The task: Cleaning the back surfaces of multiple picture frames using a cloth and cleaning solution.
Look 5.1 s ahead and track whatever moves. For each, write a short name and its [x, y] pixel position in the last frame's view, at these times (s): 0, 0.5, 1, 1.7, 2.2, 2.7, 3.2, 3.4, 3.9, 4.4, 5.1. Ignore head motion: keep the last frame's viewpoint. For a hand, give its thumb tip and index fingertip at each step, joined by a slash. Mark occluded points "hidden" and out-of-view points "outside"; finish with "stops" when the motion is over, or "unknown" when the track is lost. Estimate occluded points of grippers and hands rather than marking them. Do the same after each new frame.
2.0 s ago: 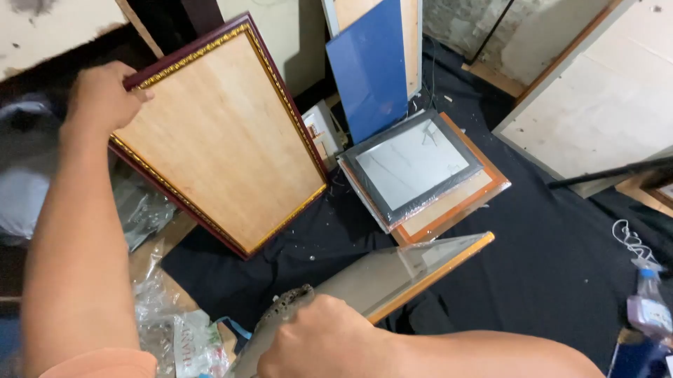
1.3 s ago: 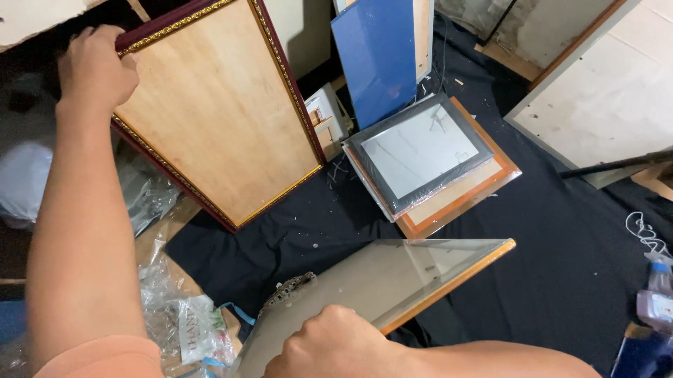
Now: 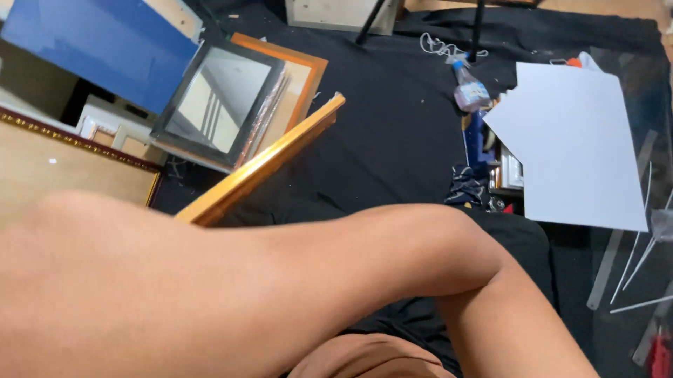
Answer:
gold picture frame with grey-bordered cream back: [258, 168] [338, 167] [400, 162] [385, 141] [382, 120] [375, 121] [379, 125] [385, 128] [376, 130] [373, 126] [367, 120]
dark blue patterned cloth: [466, 189] [466, 189] [466, 189] [466, 189] [466, 189] [466, 189] [466, 189] [463, 181] [393, 196] [340, 175] [381, 142]
right hand: [89, 346]/[79, 351] [454, 229]/[458, 249] [389, 225]/[367, 212] [363, 204]/[345, 183] [353, 193]/[339, 178] [348, 201]/[336, 183] [442, 203]/[442, 185] [450, 198]/[456, 184] [378, 226]/[386, 203] [331, 201]/[329, 181] [375, 160]/[379, 148]

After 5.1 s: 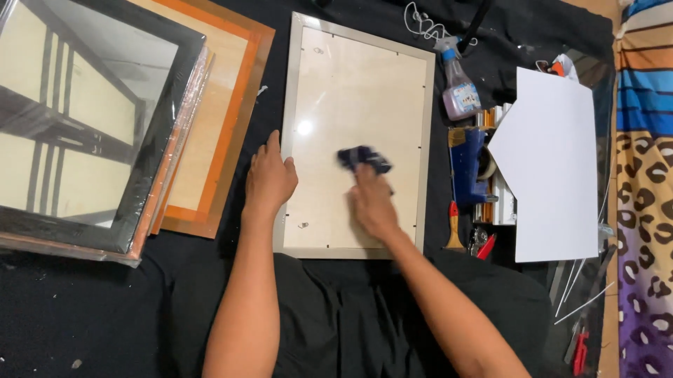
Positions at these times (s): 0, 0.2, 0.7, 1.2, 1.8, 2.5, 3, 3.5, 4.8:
dark blue patterned cloth: [364, 162] [410, 145] [375, 103] [297, 91] [421, 63] [415, 46] [409, 187] [307, 249] [315, 234]
left hand: [286, 162]/[275, 136] [290, 162]/[278, 138] [286, 164]/[279, 141] [292, 169]/[279, 148] [294, 164]/[281, 141] [292, 163]/[280, 142] [294, 162]/[277, 144] [286, 166]/[269, 151] [289, 157]/[277, 152]
right hand: [356, 188]/[358, 167] [379, 152]/[398, 140] [362, 128]/[369, 110] [274, 125]/[282, 103] [388, 59]/[408, 61] [391, 68]/[409, 52] [384, 215]/[400, 195] [311, 277]/[296, 257] [309, 269]/[298, 243]

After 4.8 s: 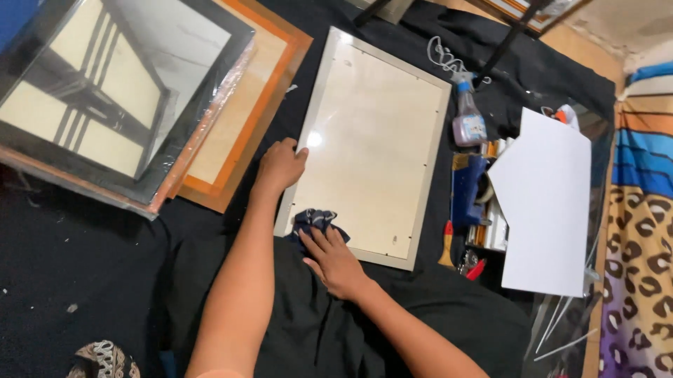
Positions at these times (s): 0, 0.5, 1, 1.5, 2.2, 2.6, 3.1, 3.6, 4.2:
gold picture frame with grey-bordered cream back: [366, 149] [365, 153] [367, 136] [366, 140] [382, 160] [376, 163] [386, 163] stops
dark blue patterned cloth: [318, 225] [339, 219] [338, 64] [426, 110] [352, 238] [332, 231] [397, 245] [327, 206] [325, 176]
left hand: [305, 151]/[294, 146] [307, 149]/[292, 144] [308, 126]/[294, 139] [307, 140]/[293, 140] [346, 202]/[334, 171] [354, 259]/[334, 223] [413, 268]/[407, 244] [364, 210]/[323, 194] [350, 189]/[323, 164]
right hand: [305, 259]/[299, 233] [313, 243]/[328, 217] [315, 80]/[328, 62] [406, 119]/[421, 111] [335, 256]/[338, 234] [421, 230]/[416, 219] [422, 197]/[418, 194] [434, 193]/[430, 192] [437, 197]/[427, 199]

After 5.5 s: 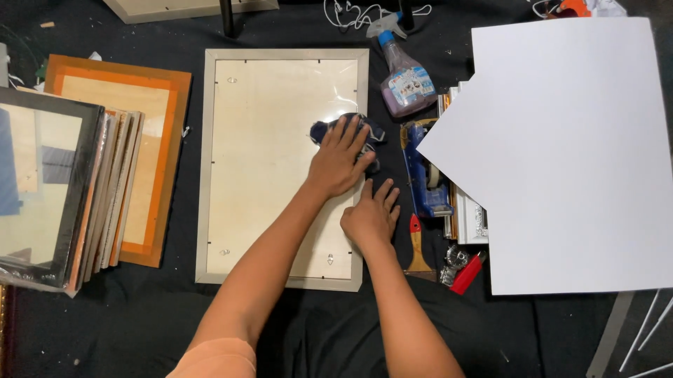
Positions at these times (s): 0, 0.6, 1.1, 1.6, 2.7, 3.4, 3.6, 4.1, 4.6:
gold picture frame with grey-bordered cream back: [282, 168] [286, 167] [284, 167] [284, 163] [280, 182] [285, 187] [288, 179] [290, 168] [292, 160]
dark blue patterned cloth: [348, 134] [265, 109] [277, 93] [321, 61] [338, 278] [227, 241] [225, 203] [227, 77] [358, 81]
left hand: [374, 156]/[367, 127] [306, 114]/[267, 97] [302, 106]/[291, 80] [352, 73]/[334, 47] [362, 312]/[360, 278] [258, 254]/[220, 239] [254, 216]/[217, 199] [251, 90]/[215, 76] [368, 106]/[363, 77]
right hand: [357, 210]/[372, 183] [353, 212]/[374, 184] [355, 215]/[375, 186] [356, 209]/[373, 183] [374, 233]/[385, 205] [340, 251]/[370, 200] [343, 228]/[370, 190] [347, 199]/[366, 185] [370, 195]/[365, 182]

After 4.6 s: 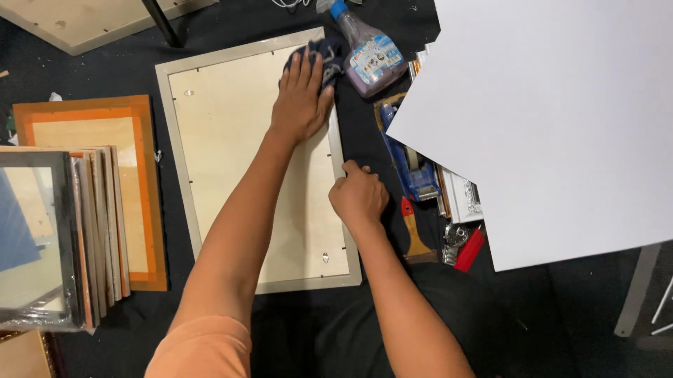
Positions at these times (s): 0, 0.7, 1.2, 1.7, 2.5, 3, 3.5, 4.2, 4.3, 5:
gold picture frame with grey-bordered cream back: [263, 163] [259, 188] [259, 172] [260, 177] [259, 175] [257, 172] [262, 186] [265, 168] [264, 169] [261, 191]
dark blue patterned cloth: [314, 63] [328, 274] [281, 89] [289, 167] [276, 138] [269, 117] [286, 290] [228, 79] [229, 85] [266, 295]
left hand: [331, 88]/[320, 56] [336, 309]/[332, 269] [292, 105]/[275, 78] [309, 191]/[292, 158] [295, 157]/[275, 131] [290, 139]/[269, 110] [310, 323]/[289, 286] [247, 85]/[221, 69] [248, 95]/[222, 74] [294, 320]/[268, 287]
right hand: [350, 182]/[344, 169] [344, 217]/[350, 184] [342, 195]/[353, 167] [345, 202]/[353, 170] [337, 201]/[346, 167] [338, 195]/[343, 159] [344, 222]/[349, 184] [334, 192]/[351, 179] [334, 192]/[352, 177] [336, 233]/[352, 192]

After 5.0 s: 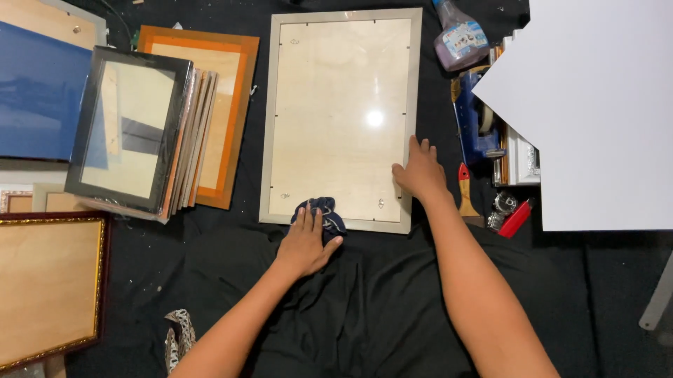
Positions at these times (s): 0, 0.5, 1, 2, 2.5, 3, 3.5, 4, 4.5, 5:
gold picture frame with grey-bordered cream back: [340, 121] [344, 111] [342, 126] [348, 116] [342, 131] [344, 129] [358, 108] [362, 98] [355, 108] [344, 125]
dark blue patterned cloth: [319, 215] [316, 58] [301, 112] [293, 52] [292, 124] [305, 218] [379, 184] [398, 43] [297, 46] [283, 196]
left hand: [341, 238]/[318, 213] [346, 71]/[312, 51] [330, 139]/[304, 103] [323, 60]/[296, 41] [316, 145]/[285, 117] [350, 247]/[312, 216] [414, 214]/[416, 186] [426, 58]/[417, 30] [319, 55]/[304, 37] [314, 209]/[290, 188]
right hand: [396, 168]/[414, 140] [397, 143]/[418, 122] [396, 150]/[418, 119] [390, 146]/[413, 119] [396, 147]/[413, 119] [401, 160]/[416, 149] [415, 124]/[430, 129] [427, 111]/[431, 118] [407, 120]/[417, 125] [408, 131]/[417, 135]

